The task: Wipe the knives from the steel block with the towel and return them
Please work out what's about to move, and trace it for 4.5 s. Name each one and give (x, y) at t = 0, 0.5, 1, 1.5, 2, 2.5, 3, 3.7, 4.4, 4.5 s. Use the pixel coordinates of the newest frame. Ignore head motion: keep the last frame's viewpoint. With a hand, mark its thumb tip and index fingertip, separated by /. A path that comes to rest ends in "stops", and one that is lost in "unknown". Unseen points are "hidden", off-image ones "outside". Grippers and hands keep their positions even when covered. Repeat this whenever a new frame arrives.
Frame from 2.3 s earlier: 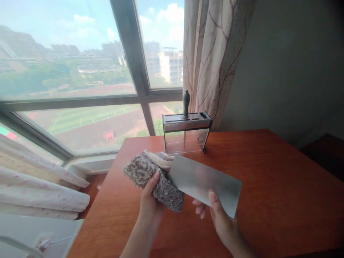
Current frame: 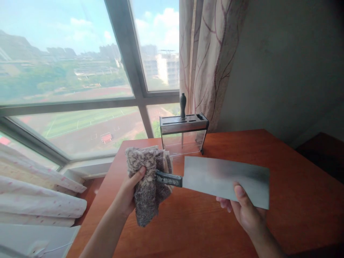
grey fluffy towel: (147, 181) (163, 184) (155, 178) (154, 178) (142, 163) (172, 174) (170, 189) (173, 186) (175, 183) (172, 183)
steel cleaver with dark handle: (215, 179) (198, 183) (195, 195) (194, 186) (207, 177) (207, 170) (202, 166) (211, 156) (194, 174) (191, 176)
left hand: (146, 168)/(151, 164) (158, 169)/(169, 167) (151, 162)/(156, 158) (151, 164)/(157, 156) (149, 163)/(144, 154) (167, 178)/(175, 168) (167, 200)/(170, 183) unknown
right hand: (234, 186)/(224, 197) (207, 197)/(196, 206) (200, 212)/(189, 219) (204, 199)/(192, 208) (224, 183)/(214, 196) (220, 174)/(214, 187) (219, 164)/(215, 180) (233, 157)/(229, 163) (191, 191)/(192, 184) (187, 198)/(187, 187)

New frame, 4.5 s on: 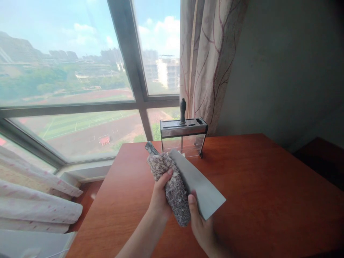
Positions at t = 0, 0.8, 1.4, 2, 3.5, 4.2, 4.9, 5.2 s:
grey fluffy towel: (173, 186) (174, 181) (173, 178) (176, 191) (171, 194) stops
steel cleaver with dark handle: (191, 179) (191, 186) (188, 161) (181, 105) (169, 89) (165, 110) (167, 130) (167, 137)
left hand: (174, 171)/(178, 169) (182, 180)/(177, 167) (185, 179)/(181, 170) (185, 184)/(182, 174) (175, 179)/(175, 173) stops
right hand: (188, 201)/(188, 191) (193, 144)/(187, 147) (166, 125)/(170, 125) (171, 51)/(177, 61) (158, 42)/(162, 42) (149, 78)/(155, 79) (156, 106)/(159, 100) (157, 114)/(157, 107)

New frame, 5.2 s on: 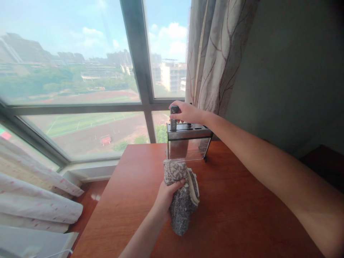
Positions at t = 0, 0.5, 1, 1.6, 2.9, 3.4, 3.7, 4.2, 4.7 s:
grey fluffy towel: (182, 195) (182, 195) (183, 195) (183, 190) (182, 191) (177, 189) (169, 187) (165, 184) (166, 182)
honing steel with black handle: (189, 128) (189, 128) (189, 128) (190, 127) (206, 64) (236, 118) (202, 182) (192, 195) (186, 201)
left hand: (186, 180)/(185, 175) (186, 180)/(186, 176) (180, 177)/(187, 178) (168, 172)/(181, 175) (171, 173)/(182, 175) (160, 172)/(176, 170) (154, 173)/(166, 167) (151, 173)/(162, 166) (147, 174)/(160, 166)
right hand: (170, 117)/(170, 111) (172, 120)/(169, 110) (189, 105)/(187, 102) (184, 119)/(190, 119) (202, 38)/(208, 53) (253, 97)/(254, 105) (218, 191)/(217, 183) (205, 206)/(199, 209) (199, 206)/(192, 218)

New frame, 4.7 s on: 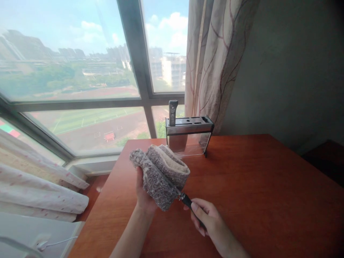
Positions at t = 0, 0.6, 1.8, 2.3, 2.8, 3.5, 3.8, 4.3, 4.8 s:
grey fluffy towel: (161, 176) (163, 177) (145, 171) (164, 178) (160, 175) (154, 170) (136, 166) (167, 175) (155, 174)
honing steel with black handle: (181, 195) (178, 192) (178, 207) (180, 202) (181, 203) (183, 197) (191, 202) (185, 194) (175, 199)
left hand: (141, 168)/(155, 160) (149, 171)/(164, 167) (138, 162)/(149, 162) (156, 164)/(169, 167) unknown
right hand: (192, 201)/(186, 211) (190, 197)/(183, 208) (189, 223)/(184, 218) (187, 207)/(180, 219) (192, 213)/(191, 224) (194, 203)/(190, 213) (208, 212)/(201, 210) (191, 198)/(187, 206) (183, 211)/(177, 213)

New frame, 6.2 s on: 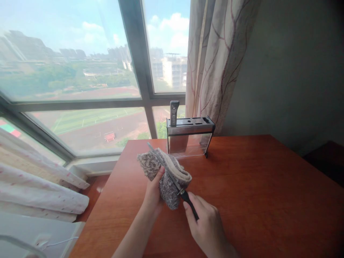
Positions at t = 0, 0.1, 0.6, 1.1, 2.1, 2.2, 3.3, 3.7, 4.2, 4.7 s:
grey fluffy towel: (167, 176) (172, 179) (154, 172) (164, 178) (151, 169) (151, 169) (168, 182) (169, 178) (161, 176) (167, 178)
honing steel with black handle: (177, 186) (179, 182) (180, 204) (179, 197) (197, 206) (196, 205) (195, 208) (182, 188) (186, 202) (180, 189)
left hand: (166, 167)/(167, 162) (170, 170)/(169, 164) (145, 165)/(157, 156) (159, 168)/(172, 168) (152, 164)/(151, 155) (152, 164)/(150, 155) (162, 171)/(171, 170) (164, 169)/(172, 169) (155, 168)/(165, 165) (162, 169)/(173, 167)
right hand: (188, 204)/(183, 195) (187, 201)/(184, 191) (191, 215)/(182, 223) (186, 208)/(178, 215) (213, 213)/(205, 223) (215, 209)/(207, 224) (217, 207)/(209, 211) (199, 203)/(191, 196) (203, 210)/(194, 225) (194, 200)/(189, 207)

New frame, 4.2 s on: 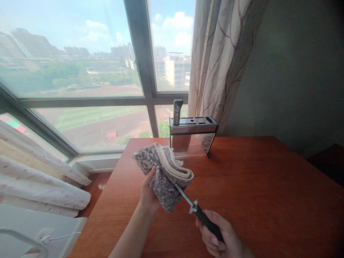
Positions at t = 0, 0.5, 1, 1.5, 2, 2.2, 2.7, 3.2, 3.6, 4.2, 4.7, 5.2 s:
grey fluffy towel: (164, 175) (170, 177) (172, 176) (178, 178) (179, 177) (178, 177) (168, 174) (172, 180) (175, 176) (174, 176) (179, 179) (166, 174)
honing steel with black handle: (189, 201) (183, 189) (185, 170) (182, 176) (183, 177) (182, 174) (191, 164) (186, 167) (191, 170) (189, 171) (180, 175) (181, 188)
left hand: (158, 166)/(169, 164) (165, 167)/(176, 166) (177, 175)/(174, 164) (181, 183)/(182, 173) (179, 180)/(181, 175) (180, 176)/(179, 167) (184, 184)/(175, 170) (187, 190)/(180, 185) (185, 180)/(177, 168) (187, 179)/(176, 167) (175, 176)/(183, 184) (162, 166)/(168, 162)
right hand: (206, 210)/(197, 225) (198, 200)/(192, 206) (198, 187)/(197, 181) (189, 196)/(185, 183) (191, 189)/(186, 193) (192, 191)/(185, 180) (208, 181)/(196, 183) (202, 188)/(189, 193) (203, 192)/(197, 179) (197, 195)/(194, 177) (194, 186)/(188, 198) (197, 206)/(190, 203)

